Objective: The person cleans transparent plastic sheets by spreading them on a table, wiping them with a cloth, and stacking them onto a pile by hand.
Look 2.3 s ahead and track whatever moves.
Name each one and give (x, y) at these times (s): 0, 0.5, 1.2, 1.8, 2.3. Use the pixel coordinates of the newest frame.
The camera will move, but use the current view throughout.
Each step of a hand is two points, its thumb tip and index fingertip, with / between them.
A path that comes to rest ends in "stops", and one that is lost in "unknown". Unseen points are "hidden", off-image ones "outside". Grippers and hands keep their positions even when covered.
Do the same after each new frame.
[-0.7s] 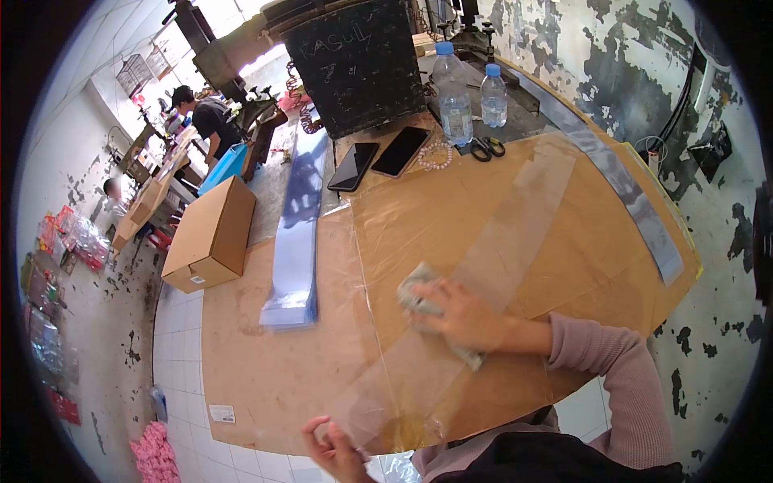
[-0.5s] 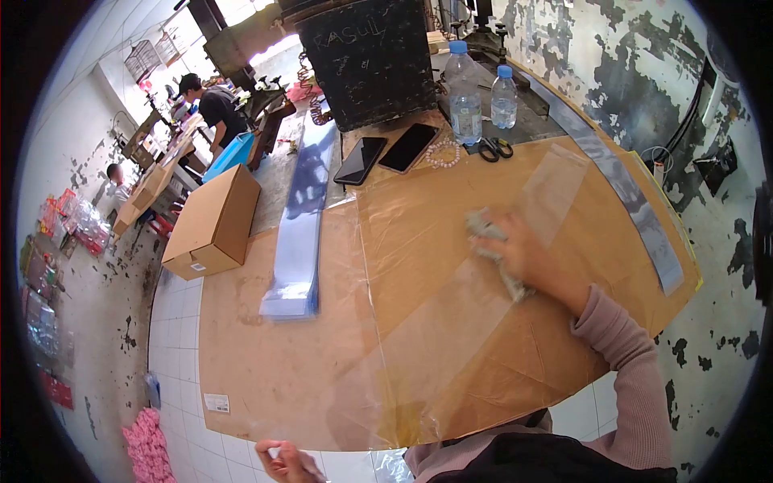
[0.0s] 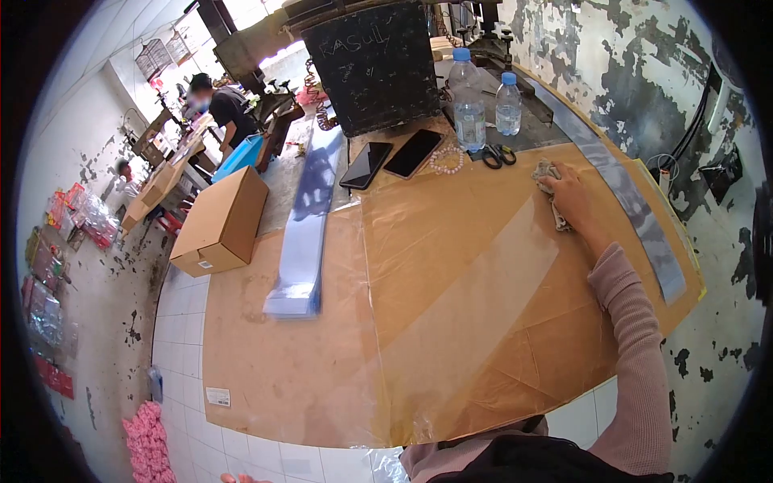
crumpled grey-green cloth: (553, 193) (589, 192) (573, 188) stops
long transparent plastic sheet: (449, 344) (457, 332) (324, 339) (281, 340) (269, 288)
left hand: outside/(227, 475) (231, 468)/(221, 453) outside (202, 458)/(203, 459) (190, 317)/(197, 314)
right hand: (557, 191)/(542, 181) (584, 178)/(585, 154) (371, 179)/(372, 175) (293, 265)/(296, 238) (298, 245)/(309, 230)

